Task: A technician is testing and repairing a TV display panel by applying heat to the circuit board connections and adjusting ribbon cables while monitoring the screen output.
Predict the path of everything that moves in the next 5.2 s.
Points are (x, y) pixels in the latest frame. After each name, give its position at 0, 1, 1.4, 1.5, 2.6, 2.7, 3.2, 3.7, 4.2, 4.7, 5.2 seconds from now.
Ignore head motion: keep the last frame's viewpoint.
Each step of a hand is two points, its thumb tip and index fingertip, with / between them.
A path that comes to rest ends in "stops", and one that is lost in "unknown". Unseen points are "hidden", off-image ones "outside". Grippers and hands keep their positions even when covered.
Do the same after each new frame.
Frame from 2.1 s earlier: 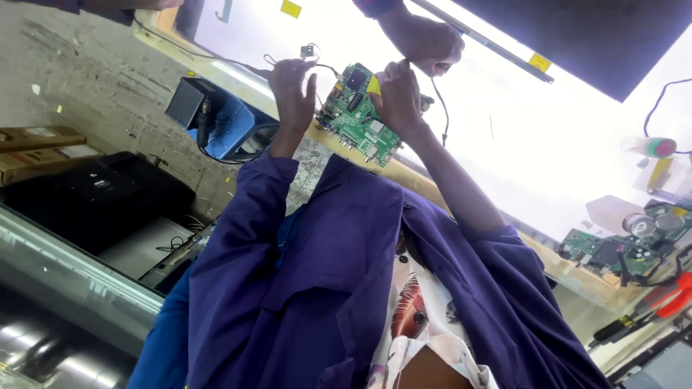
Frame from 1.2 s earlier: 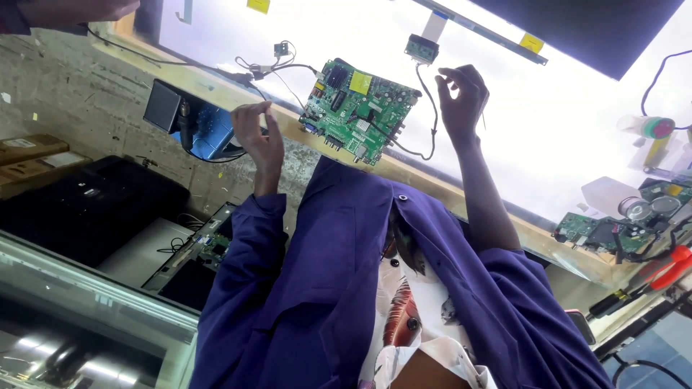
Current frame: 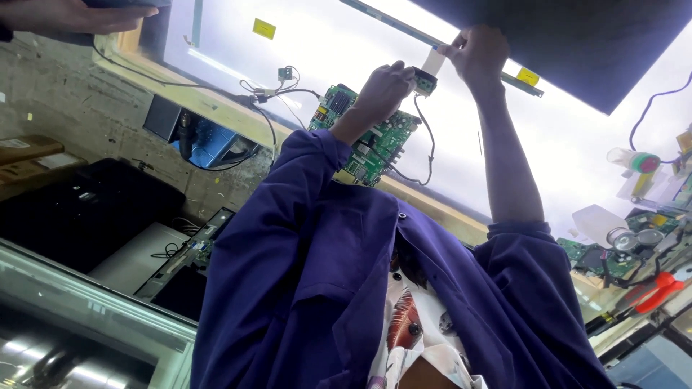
black power cable: (263, 112) (263, 112) (263, 112) (263, 112) (258, 131) (257, 134) (254, 132) (275, 123) (285, 120) stops
left hand: (406, 81)/(404, 89) (402, 80)/(409, 74) outside outside (254, 139)/(258, 133) (253, 146)/(257, 140) (273, 136)/(290, 140) (286, 128)/(299, 139) (290, 127)/(302, 143) stops
right hand: (435, 46)/(454, 52) (437, 40)/(454, 47) (432, 37)/(446, 43) (434, 37)/(448, 43) (478, 107)/(476, 118) (496, 112)/(490, 124) (504, 114)/(496, 127) (514, 115)/(508, 112) (542, 100)/(559, 84) (535, 97)/(552, 79) (529, 97)/(552, 77)

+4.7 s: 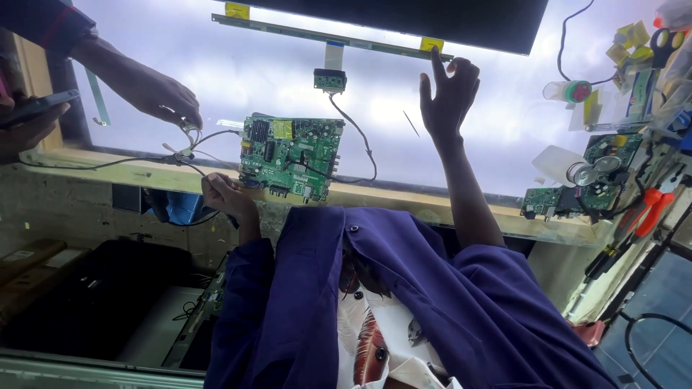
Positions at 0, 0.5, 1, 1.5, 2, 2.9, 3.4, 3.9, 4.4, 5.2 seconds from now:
black power cable: (200, 172) (197, 174) (194, 177) (191, 178) (194, 178) (189, 181) (190, 184) (197, 176) stops
right hand: (426, 71)/(435, 49) (421, 73)/(433, 48) (414, 77)/(428, 49) (413, 82)/(423, 54) (418, 77)/(431, 49) (413, 81)/(423, 54) (413, 81)/(423, 56) (419, 78)/(433, 50) (424, 76)/(427, 55) (431, 73)/(427, 60)

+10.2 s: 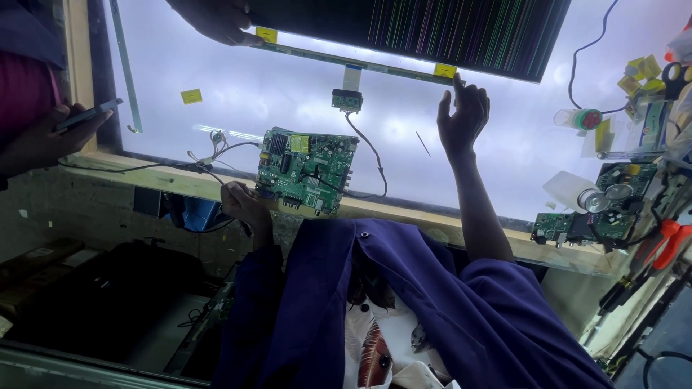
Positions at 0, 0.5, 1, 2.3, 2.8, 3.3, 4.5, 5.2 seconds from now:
right hand: (451, 93)/(455, 76) (449, 94)/(452, 78) (450, 95)/(453, 78) (454, 91)/(455, 75) (436, 71)/(446, 74) (433, 77)/(447, 79) (373, 72)/(392, 80) (354, 74)/(375, 67)

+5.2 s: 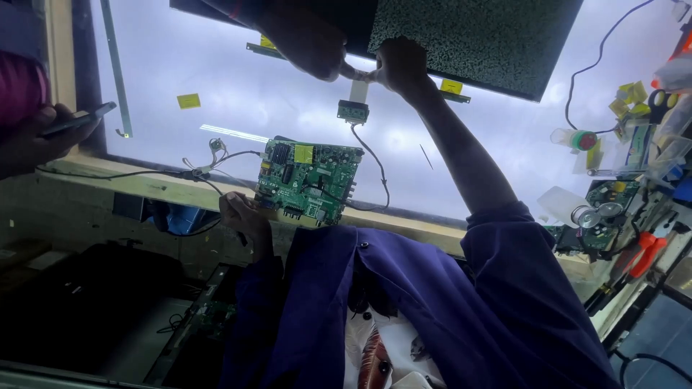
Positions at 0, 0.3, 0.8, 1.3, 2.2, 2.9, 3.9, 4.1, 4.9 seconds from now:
left hand: (227, 196)/(246, 205) (228, 197)/(248, 205) (220, 201)/(239, 210) (334, 127)/(335, 129) (345, 118)/(350, 90) (346, 85)/(339, 89) (347, 67)/(348, 69) (354, 72)/(350, 70) (229, 196)/(250, 205)
right hand: (361, 81)/(383, 75) (363, 83)/(383, 76) (366, 82)/(382, 74) (357, 81)/(383, 73) (366, 81)/(382, 87) (363, 73)/(381, 76) (364, 78)/(377, 76) (367, 76)/(381, 83) (450, 123)/(455, 139)

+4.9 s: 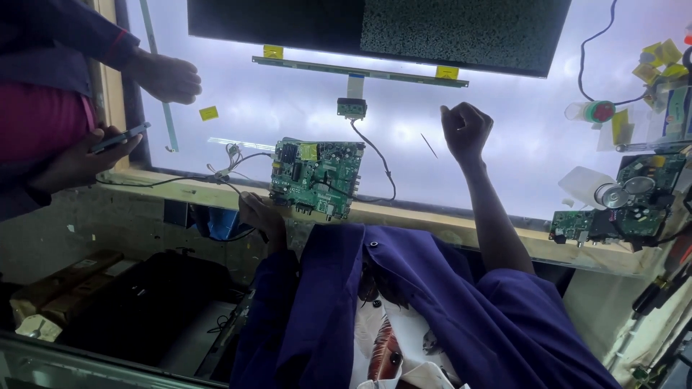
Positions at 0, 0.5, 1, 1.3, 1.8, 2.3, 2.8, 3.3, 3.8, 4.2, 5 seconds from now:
right hand: (446, 108)/(452, 124) (447, 107)/(452, 124) (448, 107)/(452, 124) (448, 106)/(453, 123) (448, 106)/(453, 123) (447, 107)/(452, 122) (452, 109)/(454, 126) (378, 87)/(392, 92) (350, 82)/(373, 78) (351, 81)/(374, 79) (420, 105)/(434, 131)

